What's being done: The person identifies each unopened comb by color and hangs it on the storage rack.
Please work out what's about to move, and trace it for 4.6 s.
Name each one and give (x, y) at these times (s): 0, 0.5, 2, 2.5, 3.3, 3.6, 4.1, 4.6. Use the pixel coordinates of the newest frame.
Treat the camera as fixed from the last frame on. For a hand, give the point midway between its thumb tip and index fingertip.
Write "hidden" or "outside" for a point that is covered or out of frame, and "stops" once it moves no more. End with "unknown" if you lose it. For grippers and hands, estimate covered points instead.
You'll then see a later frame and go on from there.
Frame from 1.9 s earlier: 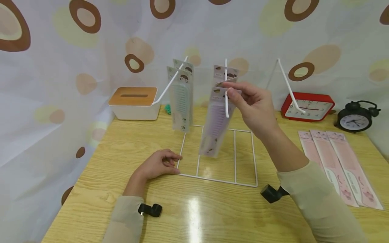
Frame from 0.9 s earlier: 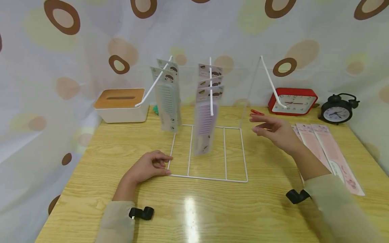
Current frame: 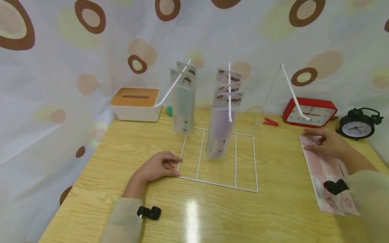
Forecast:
pink packaged comb: (318, 171) (318, 174) (295, 156) (279, 125) (271, 105) stops
right hand: (302, 138) (302, 135) (312, 113) (293, 90) (292, 86) (305, 108) (318, 131) (316, 137)

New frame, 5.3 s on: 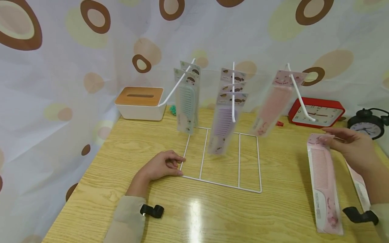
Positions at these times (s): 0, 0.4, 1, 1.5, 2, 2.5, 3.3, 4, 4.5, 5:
pink packaged comb: (323, 181) (323, 171) (305, 158) (297, 152) (284, 121) (278, 121) stops
pink packaged comb: (359, 181) (359, 181) (359, 181) (359, 181) (359, 181) (359, 181) (359, 181) (349, 181) (341, 188) (342, 182)
right hand: (320, 135) (337, 128) (330, 122) (320, 113) (307, 88) (314, 89) (348, 136) (328, 146) (321, 147) (341, 134)

